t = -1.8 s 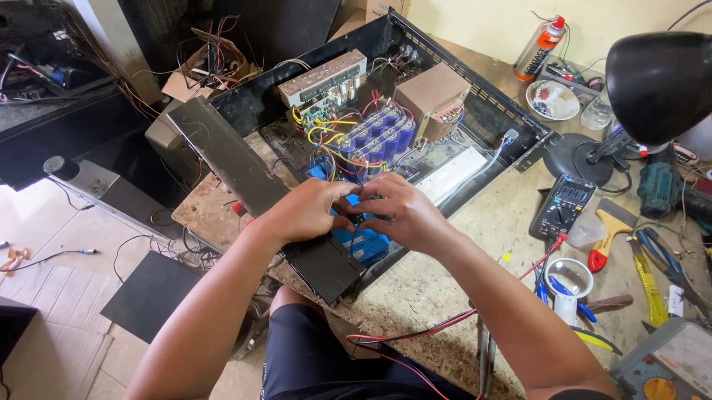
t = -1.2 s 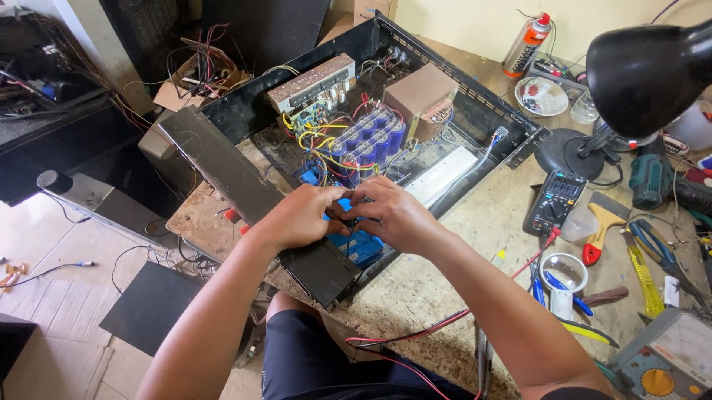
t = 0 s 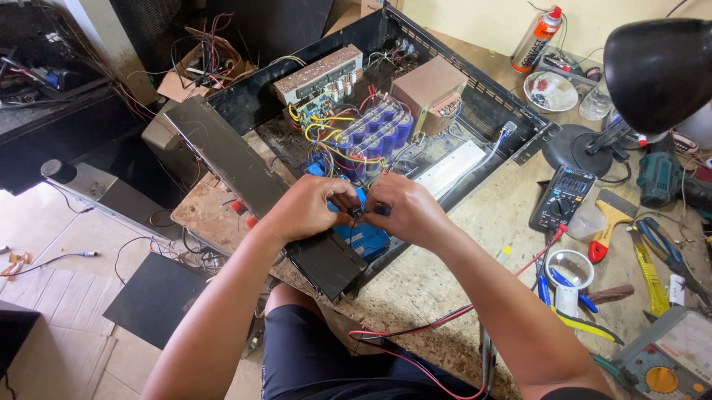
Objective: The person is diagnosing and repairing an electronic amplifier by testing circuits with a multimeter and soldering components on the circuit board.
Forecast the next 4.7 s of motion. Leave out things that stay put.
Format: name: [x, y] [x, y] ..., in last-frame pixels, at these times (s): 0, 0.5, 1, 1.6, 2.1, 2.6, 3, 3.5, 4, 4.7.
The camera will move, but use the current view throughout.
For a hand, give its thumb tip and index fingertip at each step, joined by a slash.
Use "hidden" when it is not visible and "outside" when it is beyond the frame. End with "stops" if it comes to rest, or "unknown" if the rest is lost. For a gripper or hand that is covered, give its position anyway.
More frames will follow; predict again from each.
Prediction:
right hand: [361, 218]/[369, 212] [361, 216]/[364, 214] [360, 218]/[366, 215] [383, 196]/[376, 193] [473, 208]/[467, 203] [499, 252]/[495, 246] [485, 253]/[483, 248] [477, 251]/[475, 247] [471, 254]/[469, 248] [466, 256]/[462, 249]

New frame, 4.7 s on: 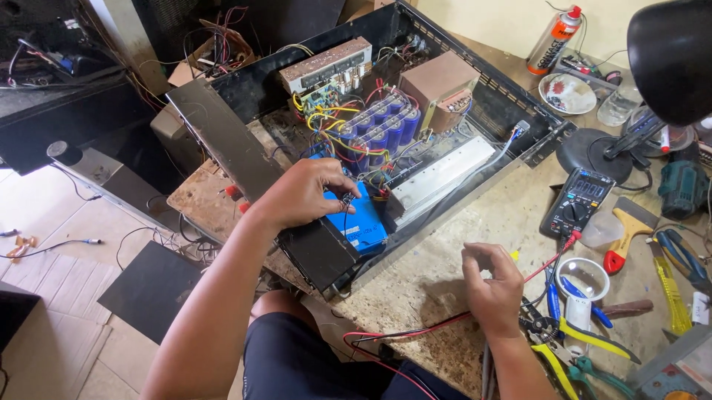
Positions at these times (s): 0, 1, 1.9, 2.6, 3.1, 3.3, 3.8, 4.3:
right hand: [467, 257]/[464, 249] [460, 255]/[457, 246] [452, 256]/[451, 250] [439, 264]/[435, 259] [429, 266]/[429, 258] stops

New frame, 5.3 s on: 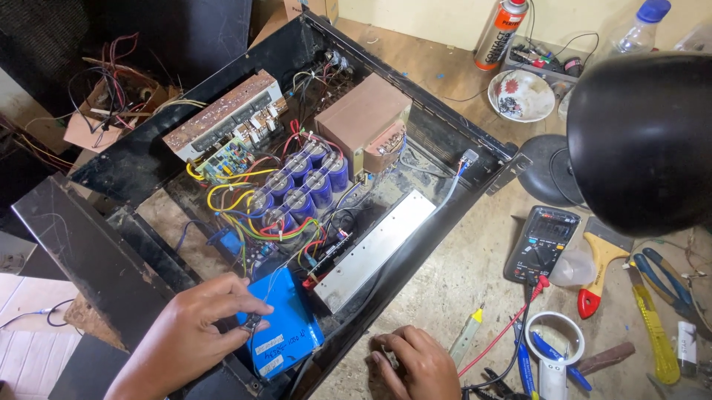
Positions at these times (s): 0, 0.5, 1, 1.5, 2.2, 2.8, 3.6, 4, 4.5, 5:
left hand: [248, 325]/[276, 314] [262, 331]/[273, 317] [258, 333]/[268, 316] [262, 341]/[268, 320] [265, 334]/[274, 311] [272, 323]/[274, 316] [278, 317]/[280, 308] [262, 332]/[272, 316] [260, 334]/[261, 315] [257, 333]/[270, 312]
right hand: [374, 353]/[378, 341] [375, 355]/[378, 343] [373, 360]/[374, 346] [371, 361]/[374, 348] outside outside outside outside outside outside

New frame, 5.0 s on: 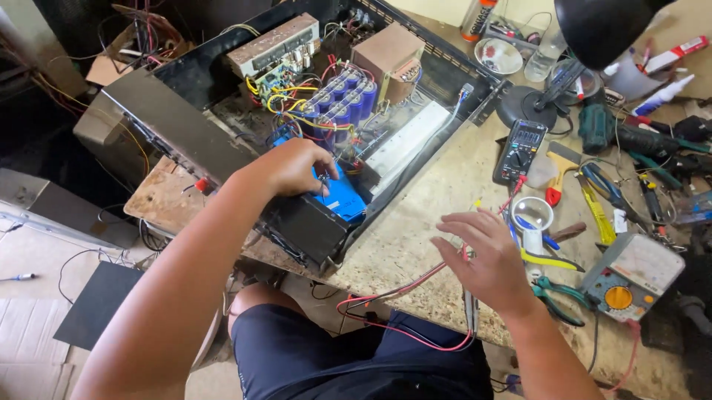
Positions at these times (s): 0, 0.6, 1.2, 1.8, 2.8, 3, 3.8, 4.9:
small wired component: [325, 177] [324, 180] [336, 188] stops
multimeter probe with red lead: [467, 308] [467, 308] [478, 290] [491, 339] [258, 155] [289, 145] [305, 154] [310, 153]
multimeter probe with black lead: [475, 310] [475, 310] [484, 291] [505, 364] [386, 213] [389, 213] [376, 217] [377, 217]
left hand: [325, 195]/[333, 182] [316, 192]/[328, 183] [313, 196]/[335, 164] [327, 197]/[331, 173] [297, 159]/[290, 152] [314, 158]/[304, 157] [327, 169]/[316, 165] [331, 169]/[321, 165]
right hand: [433, 242]/[435, 229] [495, 261]/[499, 256] [472, 292]/[492, 262] [491, 348]/[504, 336] [366, 217]/[373, 189] [361, 204]/[362, 196] [352, 207]/[353, 199] [357, 209]/[355, 201]

